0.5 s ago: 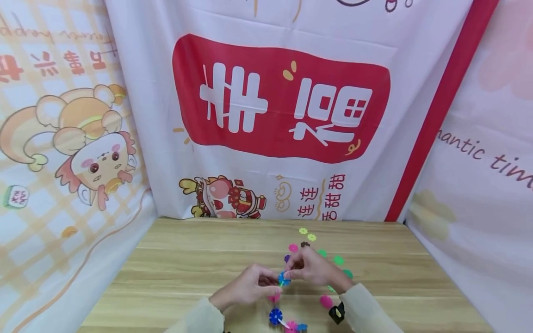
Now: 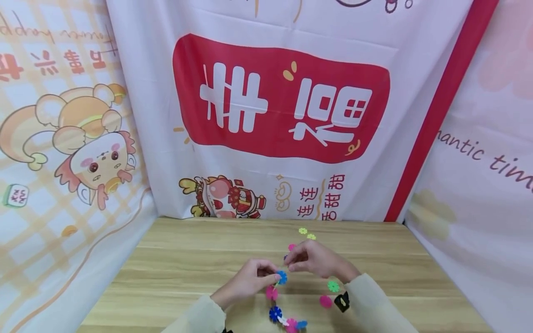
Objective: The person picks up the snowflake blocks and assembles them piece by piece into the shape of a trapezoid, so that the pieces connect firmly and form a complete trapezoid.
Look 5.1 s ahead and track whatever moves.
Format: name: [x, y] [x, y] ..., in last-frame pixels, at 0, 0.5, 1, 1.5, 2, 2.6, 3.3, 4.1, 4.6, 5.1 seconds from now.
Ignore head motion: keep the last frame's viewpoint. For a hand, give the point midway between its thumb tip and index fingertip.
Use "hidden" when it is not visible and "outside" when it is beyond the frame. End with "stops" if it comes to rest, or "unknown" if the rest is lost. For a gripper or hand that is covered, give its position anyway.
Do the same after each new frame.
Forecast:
purple snowflake block: [286, 258] [286, 258] [289, 259] [292, 261] [295, 261] [286, 271] [283, 269] [282, 272] [278, 272] [277, 272]
right hand: [283, 267] [285, 254] [282, 260] [288, 260] [292, 261] [283, 271] [281, 271] [280, 271] [289, 251] [286, 248]

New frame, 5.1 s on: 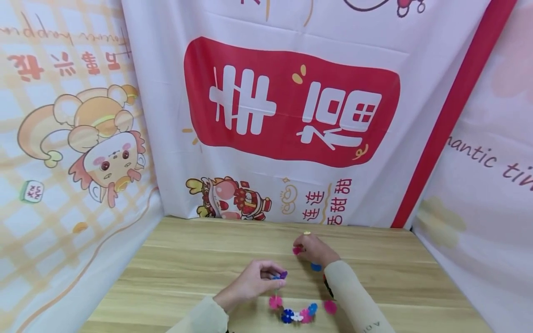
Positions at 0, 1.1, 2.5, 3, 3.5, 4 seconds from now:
pink snowflake block: [297, 250] [303, 260] [289, 271] [288, 268] stops
right hand: [291, 251] [299, 258] [285, 268] [289, 259] [309, 259] [309, 266]

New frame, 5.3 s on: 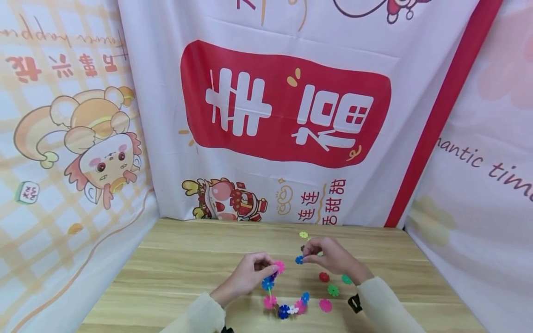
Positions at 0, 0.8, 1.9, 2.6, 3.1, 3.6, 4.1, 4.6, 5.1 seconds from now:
blue snowflake block: [300, 260] [289, 264] [287, 264] [282, 265] stops
pink snowflake block: [326, 305] [326, 305] [326, 305] [326, 305] [325, 303] [325, 279] [310, 257] [296, 258] [288, 260]
right hand: [299, 260] [288, 265] [287, 264] [313, 278] [316, 304] [321, 278] [308, 256] [294, 258] [286, 260]

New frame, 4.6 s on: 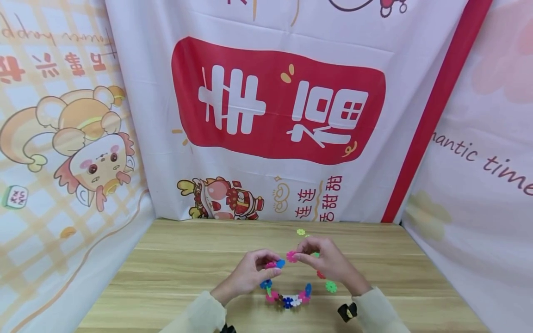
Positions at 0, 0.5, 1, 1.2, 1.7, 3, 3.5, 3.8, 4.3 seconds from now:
multicolored snowflake block chain: [274, 298] [275, 300] [281, 299] [289, 294] [281, 296] stops
blue snowflake block: [266, 284] [266, 285] [272, 288] [279, 291] [271, 291] stops
pink snowflake block: [271, 265] [270, 265] [270, 269] [270, 271] [270, 275] stops
blue snowflake block: [281, 264] [278, 265] [278, 264] [280, 266] hidden [270, 270] stops
pink snowflake block: [292, 256] [285, 258] [282, 258] stops
green snowflake block: [331, 287] [331, 287] [331, 287] [331, 287] [331, 287] [331, 282] [313, 260] [293, 251] [286, 252]
right hand: [291, 256] [283, 258] [280, 256] [280, 257] [286, 259] [327, 280] [310, 258] [291, 250] [283, 251]

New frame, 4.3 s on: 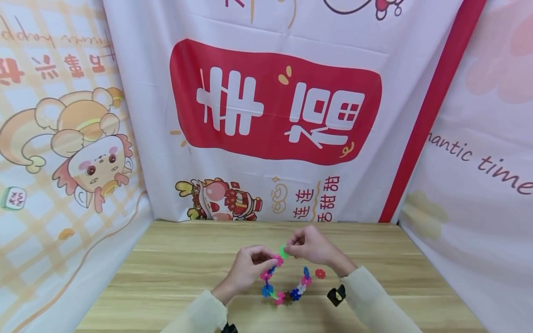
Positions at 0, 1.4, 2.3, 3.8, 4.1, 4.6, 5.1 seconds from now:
pink snowflake block: [278, 261] [275, 258] hidden [271, 255] [270, 256] [270, 254] [267, 258]
green snowflake block: [284, 253] [282, 254] [277, 254] [278, 251] [278, 251] [277, 251] [273, 253]
red snowflake block: [321, 274] [321, 274] [319, 273] [299, 245] [288, 243] [283, 245] [278, 246]
left hand: [274, 258] [278, 254] [277, 255] [277, 252] [277, 251] [277, 251] [276, 246]
right hand: [282, 251] [281, 251] [315, 268] [296, 245] [287, 242] [281, 245] [277, 246]

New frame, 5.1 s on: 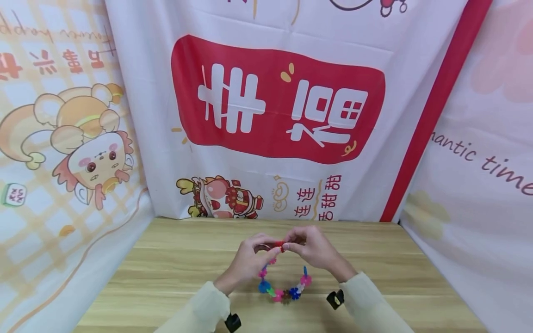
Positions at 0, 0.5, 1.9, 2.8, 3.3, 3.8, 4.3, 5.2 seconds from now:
brown snowflake block: [302, 245] [302, 245] [299, 241] [287, 243] [285, 244] [285, 243] [279, 241] [281, 239]
right hand: [279, 245] [293, 235] [297, 240] [286, 239] [283, 239] [282, 239] [280, 234] [295, 230]

